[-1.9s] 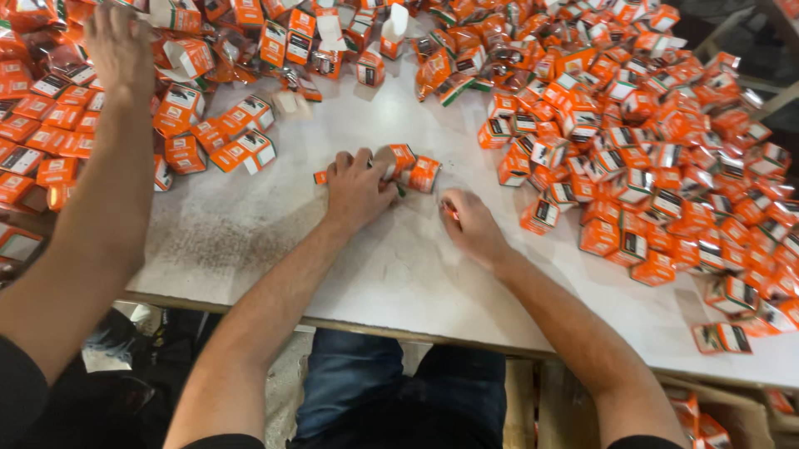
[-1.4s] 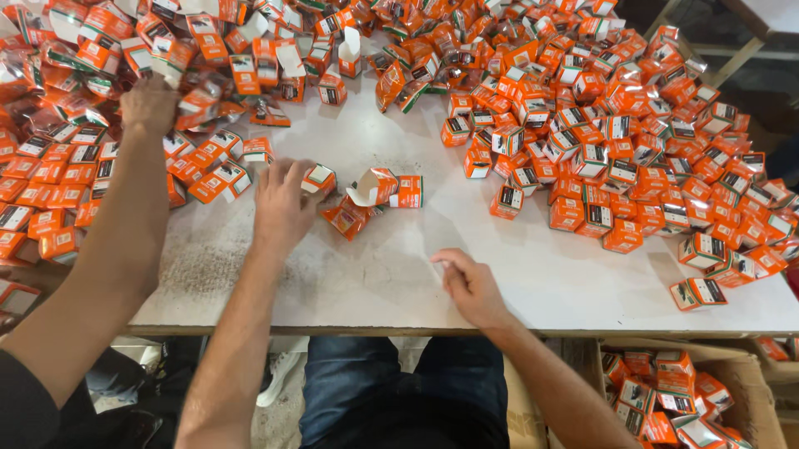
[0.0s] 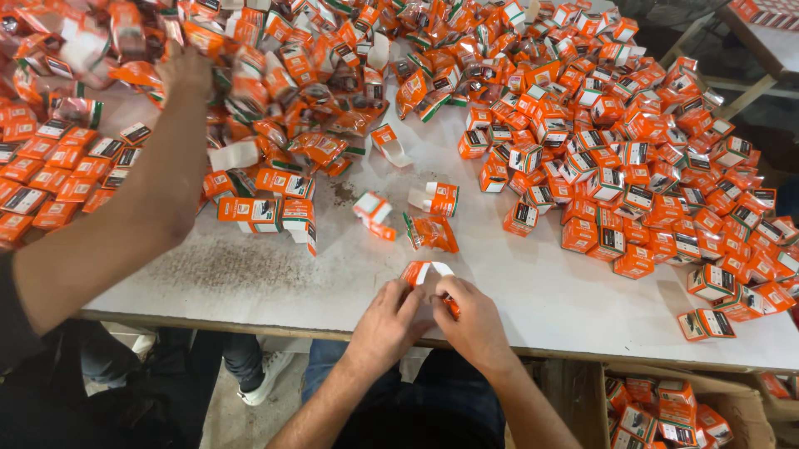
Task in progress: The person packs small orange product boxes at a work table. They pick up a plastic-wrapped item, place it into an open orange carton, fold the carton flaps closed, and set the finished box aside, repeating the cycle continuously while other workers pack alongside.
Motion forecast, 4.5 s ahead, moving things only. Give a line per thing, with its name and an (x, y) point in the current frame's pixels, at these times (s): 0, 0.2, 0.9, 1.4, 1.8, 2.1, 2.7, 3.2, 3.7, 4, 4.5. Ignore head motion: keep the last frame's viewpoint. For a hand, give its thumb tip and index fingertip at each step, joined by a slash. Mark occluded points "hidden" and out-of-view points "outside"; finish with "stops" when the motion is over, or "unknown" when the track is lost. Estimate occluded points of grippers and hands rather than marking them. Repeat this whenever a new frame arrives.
small orange carton: (426, 277) (428, 288) (426, 292) (422, 297) (423, 295) (425, 295) (433, 289) (432, 288) (429, 301) stops
orange plastic-wrapped item: (451, 304) (457, 308) (455, 305) (429, 302) (426, 298) (425, 302) hidden hidden hidden hidden hidden
left hand: (421, 323)/(422, 290) (409, 331)/(430, 298) (419, 318)/(414, 292) (413, 327)/(422, 278) (415, 327)/(421, 282) (419, 325)/(420, 288) (420, 319)/(427, 293) (423, 321)/(426, 296) (417, 320)/(410, 307) (422, 324)/(414, 295) (421, 326)/(420, 306)
right hand: (435, 299)/(440, 291) (447, 309)/(448, 295) (442, 309)/(454, 284) (434, 333)/(428, 300) (437, 311)/(432, 289) (431, 312)/(430, 286) (443, 315)/(455, 278) (440, 313)/(433, 290) (433, 321)/(427, 293) (429, 314)/(426, 299) (436, 317)/(427, 301)

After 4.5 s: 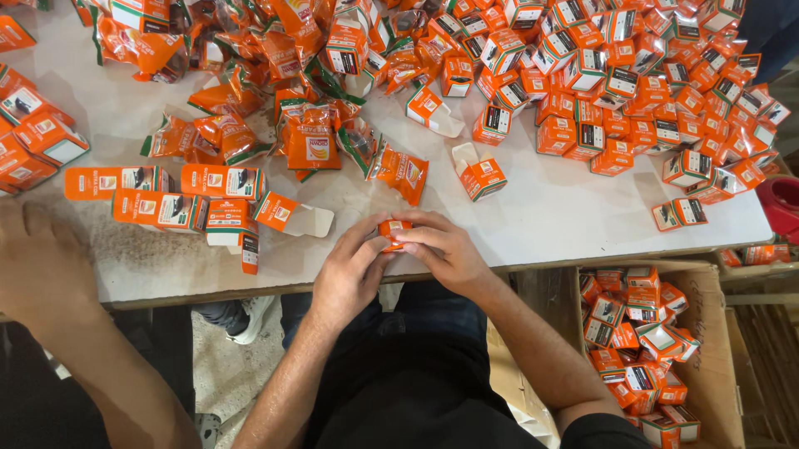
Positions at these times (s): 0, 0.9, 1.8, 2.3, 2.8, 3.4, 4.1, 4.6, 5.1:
small orange carton: (395, 233) (602, 183) stops
small orange carton: (481, 176) (458, 184) (359, 230) (390, 238) (389, 230) stops
orange plastic-wrapped item: (399, 171) (399, 171) (406, 198) (417, 209) (428, 221) (436, 232) (392, 232) hidden hidden
left hand: (391, 259)/(387, 239) (402, 281)/(383, 239) (354, 252)/(339, 245) (363, 258)/(368, 243) (371, 260)/(370, 233) (387, 259)/(387, 211) (391, 257)/(382, 223) (390, 256)/(387, 233) (390, 255)/(387, 235)
right hand: (406, 248)/(394, 233) (441, 192)/(453, 176) (395, 207)/(408, 192) (439, 222)/(420, 202) (412, 208)/(413, 200) (418, 257)/(437, 222) (394, 237)/(394, 211) (397, 243)/(393, 219) (399, 235)/(395, 222)

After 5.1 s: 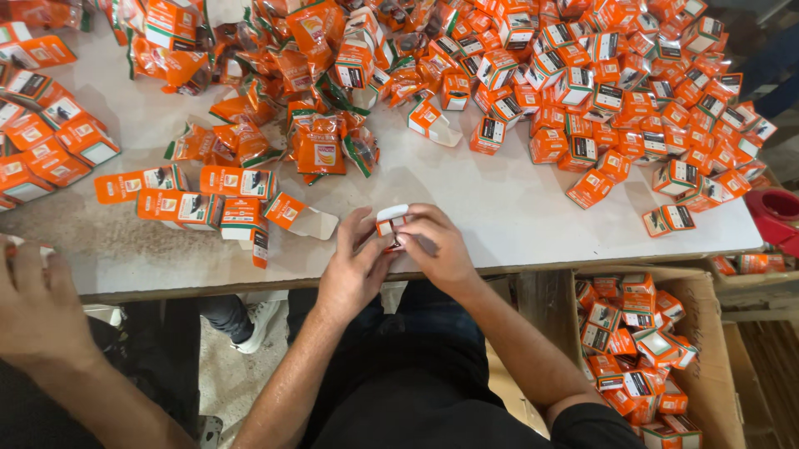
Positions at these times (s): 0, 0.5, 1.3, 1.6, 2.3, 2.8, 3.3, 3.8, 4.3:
small orange carton: (392, 229) (396, 235) (352, 243) (344, 247) (496, 127) stops
small orange carton: (292, 213) (292, 213) (292, 213) (280, 201) (321, 213) (371, 231) (384, 237) stops
orange plastic-wrapped item: (360, 148) (360, 148) (360, 148) (360, 148) (350, 162) (431, 241) (420, 241) (438, 242) (384, 242)
left hand: (392, 255)/(389, 236) (391, 256)/(378, 231) (334, 247)/(350, 208) (295, 232)/(312, 199) (338, 237)/(305, 209) (375, 250)/(365, 217) (380, 245)/(360, 240) (387, 255)/(378, 219) (387, 258)/(380, 219)
right hand: (401, 238)/(398, 225) (401, 244)/(396, 227) (370, 267)/(366, 221) (346, 285)/(347, 240) (334, 179)/(334, 148) (410, 230)/(406, 219) (403, 239)/(408, 219) (427, 259)/(442, 214) (392, 258)/(384, 230)

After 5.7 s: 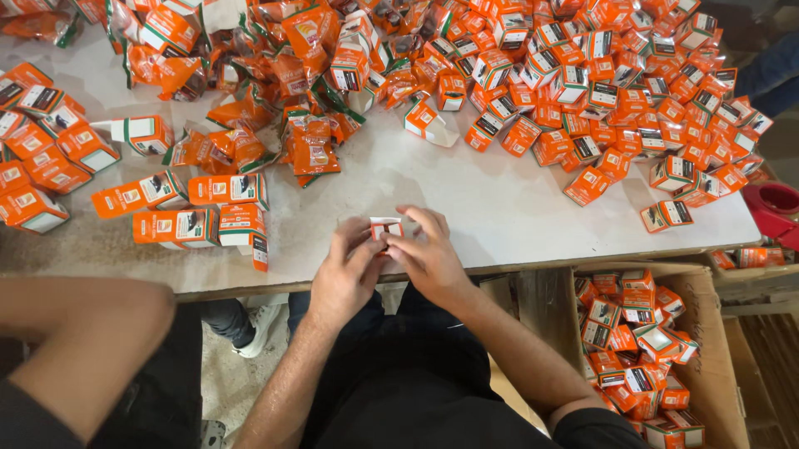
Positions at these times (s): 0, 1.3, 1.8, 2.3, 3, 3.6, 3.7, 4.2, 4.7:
small orange carton: (386, 233) (453, 160) (470, 144) stops
small orange carton: (241, 224) (241, 224) (284, 240) (364, 240) (384, 240) (375, 241) (377, 238) stops
orange plastic-wrapped item: (311, 147) (311, 147) (312, 168) hidden hidden (428, 242) (425, 245) (383, 241) (384, 243)
orange plastic-wrapped item: hidden hidden (305, 179) (360, 200) stops
left hand: (383, 260)/(380, 242) (304, 246)/(322, 211) (274, 236)/(278, 224) (357, 240)/(348, 231) (392, 268)/(366, 242) (388, 264)/(374, 233) (389, 262)/(377, 220) (388, 262)/(376, 224) (387, 260)/(374, 234)
right hand: (394, 253)/(388, 235) (448, 180)/(451, 161) (312, 195)/(304, 150) (428, 213)/(421, 201) (392, 217)/(393, 205) (417, 258)/(431, 219) (416, 257)/(428, 223) (398, 253)/(386, 233) (384, 251)/(388, 225)

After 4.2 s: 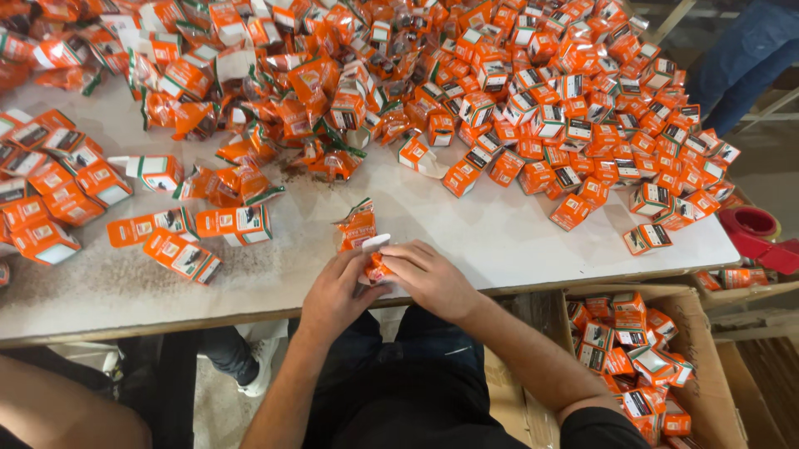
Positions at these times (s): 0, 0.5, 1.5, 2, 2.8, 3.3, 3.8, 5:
small orange carton: (375, 262) (378, 261) (383, 272) (384, 274) (524, 196) stops
small orange carton: (233, 222) (233, 222) (233, 222) (233, 222) (208, 225) (375, 257) (386, 278) (373, 253)
orange plastic-wrapped item: (357, 226) (357, 226) (357, 226) (357, 226) (360, 257) (422, 287) (397, 278) (372, 260)
left hand: (384, 289)/(373, 252) (383, 287)/(371, 261) (378, 291)/(368, 275) (381, 294)/(378, 276) (265, 231)/(272, 216) (376, 286)/(361, 257) (362, 302)/(374, 281) (378, 283)/(373, 237)
right hand: (394, 279)/(383, 260) (381, 278)/(384, 252) (391, 282)/(388, 249) (392, 286)/(384, 274) (352, 266)/(360, 250) (411, 273)/(407, 252) (398, 271)/(399, 261) (375, 276)/(372, 248)

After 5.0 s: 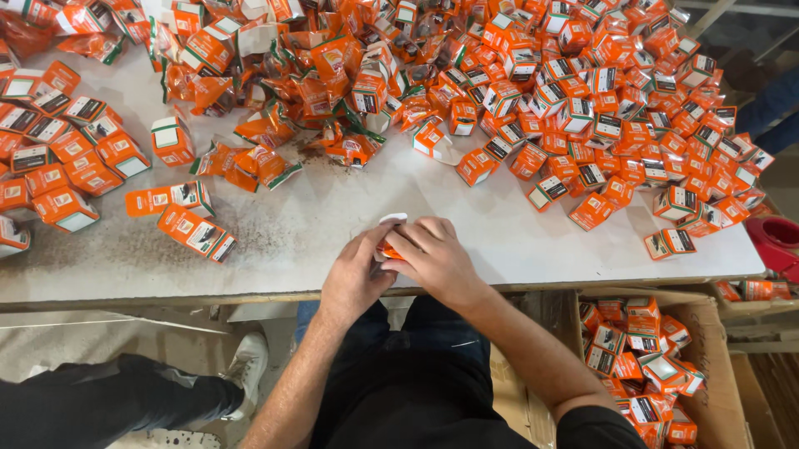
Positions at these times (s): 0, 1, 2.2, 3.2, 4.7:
small orange carton: (390, 242) (399, 240) (400, 250) (517, 186) (517, 186)
small orange carton: (196, 233) (196, 233) (196, 233) (196, 233) (401, 259)
orange plastic-wrapped item: (267, 166) (267, 166) (267, 166) (370, 256) hidden
left hand: (391, 272)/(389, 225) (396, 268)/(393, 244) (396, 270)/(385, 246) (295, 236)/(264, 208) (407, 293)/(390, 274)
right hand: (389, 265)/(388, 237) (402, 262)/(398, 238) (404, 258)/(398, 243) (360, 259)/(359, 227) (420, 237)/(422, 236)

